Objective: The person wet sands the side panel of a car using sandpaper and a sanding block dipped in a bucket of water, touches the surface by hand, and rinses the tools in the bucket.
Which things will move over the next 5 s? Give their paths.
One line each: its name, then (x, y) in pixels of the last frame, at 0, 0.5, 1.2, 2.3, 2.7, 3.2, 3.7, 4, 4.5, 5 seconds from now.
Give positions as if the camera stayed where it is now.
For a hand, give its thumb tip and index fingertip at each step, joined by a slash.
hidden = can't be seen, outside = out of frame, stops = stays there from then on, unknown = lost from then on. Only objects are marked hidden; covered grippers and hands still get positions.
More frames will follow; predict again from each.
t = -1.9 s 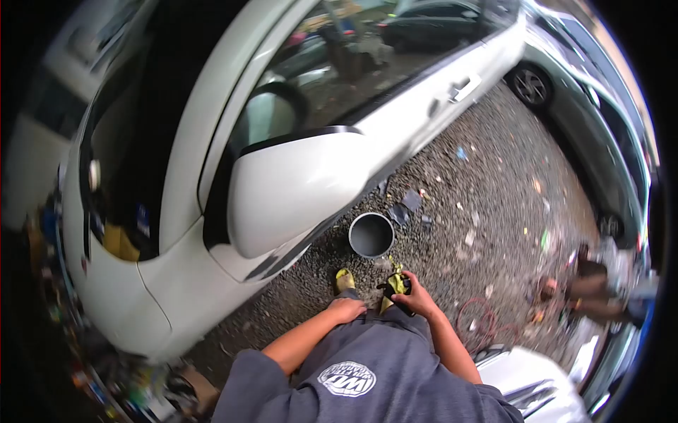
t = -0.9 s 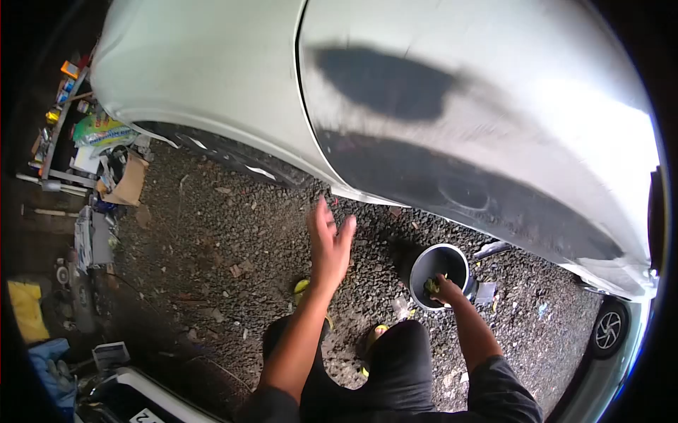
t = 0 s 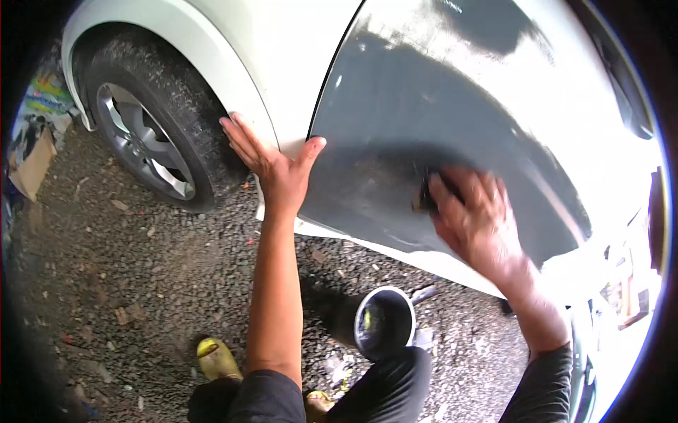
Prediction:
black sandpaper sheet: (434, 192) (435, 140) (377, 95) (358, 78) (351, 75) (381, 89) (415, 115) (383, 90) (413, 101) (366, 71)
right hand: (449, 211)/(438, 180) (458, 161)/(439, 131) (396, 125)/(374, 98) (383, 107)/(352, 71) (376, 110)/(352, 78) (406, 122)/(383, 86) (433, 137)/(415, 107) (407, 120)/(381, 85) (433, 128)/(412, 99) (391, 96)/(367, 66)

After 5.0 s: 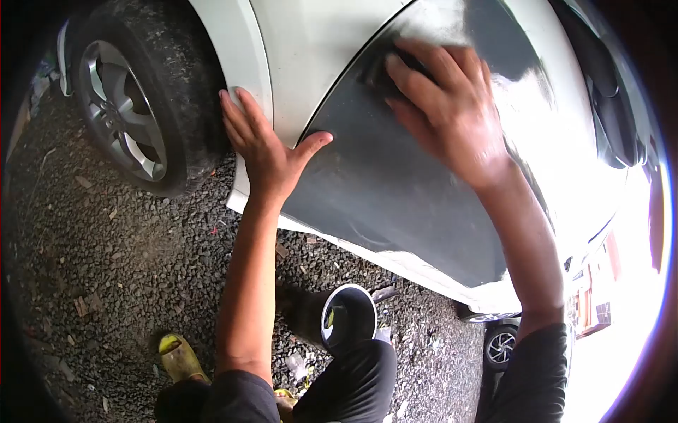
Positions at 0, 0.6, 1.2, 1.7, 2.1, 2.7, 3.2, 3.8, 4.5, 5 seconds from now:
black sandpaper sheet: (392, 72) (409, 120) (322, 259) (302, 292) (314, 290) stops
right hand: (408, 100)/(397, 68) (418, 137)/(409, 113) (324, 279)/(323, 253) (298, 303)/(305, 284) (308, 300)/(315, 281) (311, 297)/(317, 281) (311, 297)/(316, 279) (313, 295)/(319, 278) (313, 300)/(318, 282) (313, 300)/(319, 284)

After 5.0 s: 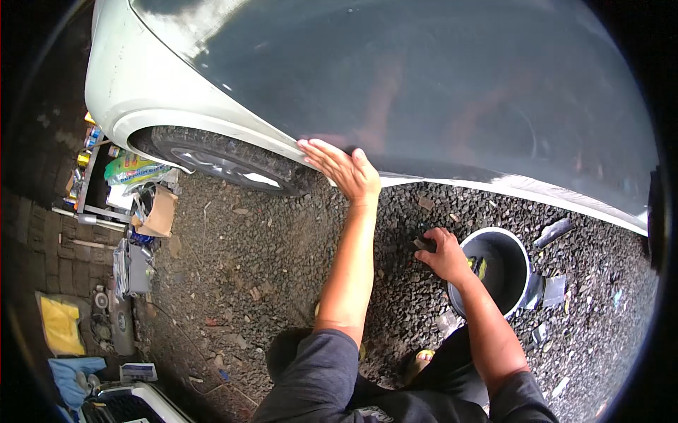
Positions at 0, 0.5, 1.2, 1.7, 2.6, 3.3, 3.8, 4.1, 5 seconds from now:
black sandpaper sheet: (426, 244) (450, 228) (446, 230) (446, 230) (446, 234) (481, 278) (480, 274) (376, 190) (351, 185)
beige sanding block: hidden hidden hidden hidden hidden (491, 284) (468, 284) hidden hidden
left hand: (359, 148)/(308, 138) (389, 172)/(348, 162) (379, 160)/(332, 146) (413, 193)/(381, 176) (382, 181)/(360, 171) (380, 178)/(359, 167) (373, 201)/(361, 193) (385, 201)/(380, 194) (374, 179)/(359, 174)
right hand: (420, 256)/(429, 236) (439, 235)/(451, 225) (437, 238)/(451, 228) (436, 237)/(451, 228) (436, 240)/(450, 230) (468, 277)/(476, 263) (480, 258)/(482, 253) (392, 187)/(375, 175) (354, 180)/(340, 171)

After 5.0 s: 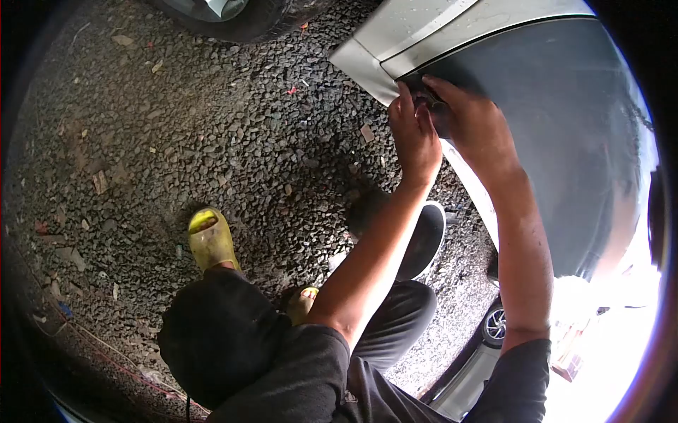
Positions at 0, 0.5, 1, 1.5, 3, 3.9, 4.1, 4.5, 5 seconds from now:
black sandpaper sheet: (432, 108) (433, 97) (423, 99) (421, 98) (427, 100) (419, 204) (416, 205) (409, 202) (400, 199)
left hand: (422, 108)/(400, 83) (425, 86)/(432, 81) (420, 90)/(429, 85) (418, 89)/(426, 85) (419, 92)/(419, 86) (427, 109)/(392, 82) (425, 110)/(393, 82) (437, 126)/(402, 90) (448, 145)/(418, 108)
right hand: (441, 107)/(431, 80) (441, 104)/(428, 79) (432, 103)/(420, 85) (428, 103)/(414, 83) (434, 102)/(420, 86) (412, 196)/(410, 185) (406, 202)/(406, 190) (403, 196)/(405, 186) (390, 205)/(393, 196)

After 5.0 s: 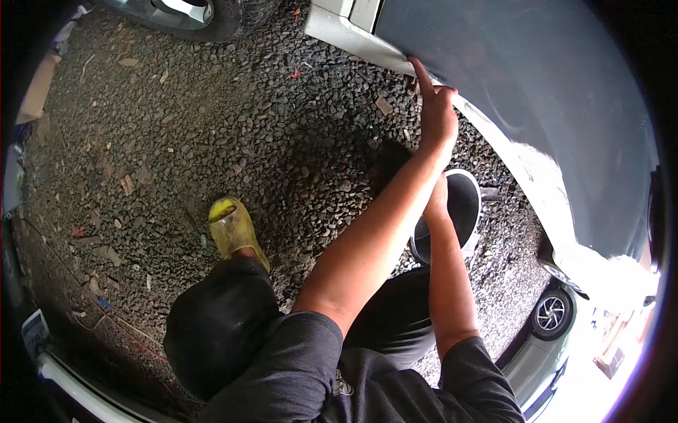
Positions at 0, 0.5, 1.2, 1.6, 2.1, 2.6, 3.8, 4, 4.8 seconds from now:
black sandpaper sheet: (418, 168) (409, 167) hidden hidden (403, 163) hidden hidden hidden hidden
left hand: (452, 93)/(412, 60) (483, 120)/(446, 89) (423, 49)/(380, 38) (452, 32)/(390, 13) (537, 52)/outside (555, 151)/(542, 76) (602, 255)/(617, 264) (592, 242)/(607, 252) (580, 247)/(591, 258)
right hand: (408, 175)/(412, 166) (407, 169)/(408, 149) (414, 168)/(413, 150) (413, 168)/(412, 153) (410, 176)/(412, 155) (401, 160)/(399, 152) (481, 163)/(482, 139) (488, 171)/(490, 147) (512, 192)/(516, 180)

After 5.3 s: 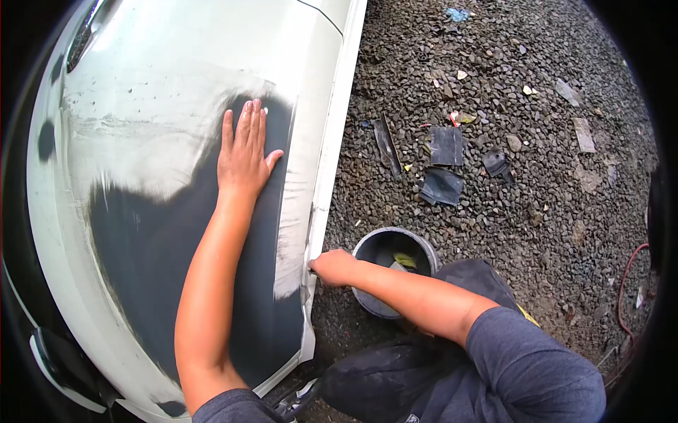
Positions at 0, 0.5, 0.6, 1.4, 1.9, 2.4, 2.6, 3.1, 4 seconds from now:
black sandpaper sheet: hidden hidden hidden (349, 259) (358, 296) (379, 271) (369, 273) (336, 276) (329, 265)
beige sanding block: (398, 269) (398, 269) (398, 269) (398, 269) (398, 269) (380, 261) (369, 256) (352, 238) (358, 256)
left hand: (280, 152)/(261, 110) (275, 154)/(260, 120) (276, 144)/(263, 112) (329, 267)/(303, 240) (348, 292)/(348, 287) (381, 275)/(382, 272) (409, 255)/(404, 248) (336, 281)/(335, 272) (327, 277)/(316, 262)
right hand: (325, 275)/(319, 270) (325, 273)/(318, 269) (326, 271)/(319, 267) (343, 250)/(333, 246) (394, 275)/(391, 260) (387, 263)/(388, 256) (381, 260)/(378, 248) (335, 219)/(344, 224) (338, 248)/(333, 245)

